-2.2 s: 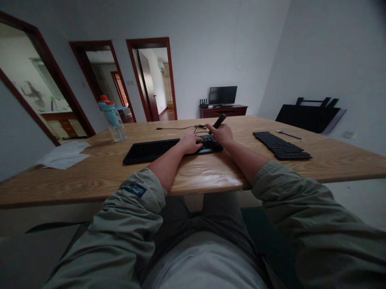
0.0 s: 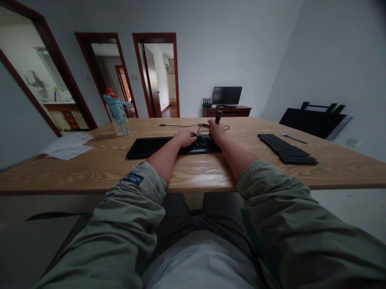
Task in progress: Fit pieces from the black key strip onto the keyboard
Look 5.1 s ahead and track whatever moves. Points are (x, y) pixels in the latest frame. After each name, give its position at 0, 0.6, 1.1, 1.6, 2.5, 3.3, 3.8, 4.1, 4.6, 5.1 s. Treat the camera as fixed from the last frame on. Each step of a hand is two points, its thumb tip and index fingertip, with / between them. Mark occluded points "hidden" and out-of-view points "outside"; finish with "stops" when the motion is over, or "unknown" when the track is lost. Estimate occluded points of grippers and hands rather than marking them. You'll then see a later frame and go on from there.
black keycap puller tool: (217, 120) (213, 119) (210, 120) (208, 120) (233, 114) (252, 128) (247, 129) (245, 129) stops
small black keycap: hidden hidden hidden hidden (218, 133) (239, 147) (235, 147) (234, 148) (232, 148) (230, 151)
right hand: (209, 121)/(207, 126) (207, 116)/(205, 125) (205, 116)/(203, 126) (203, 116)/(202, 126) (223, 101)/(221, 115) (240, 122)/(240, 134) (235, 124)/(235, 135) (232, 126)/(234, 134) (235, 122)/(232, 133) (231, 124)/(230, 135)

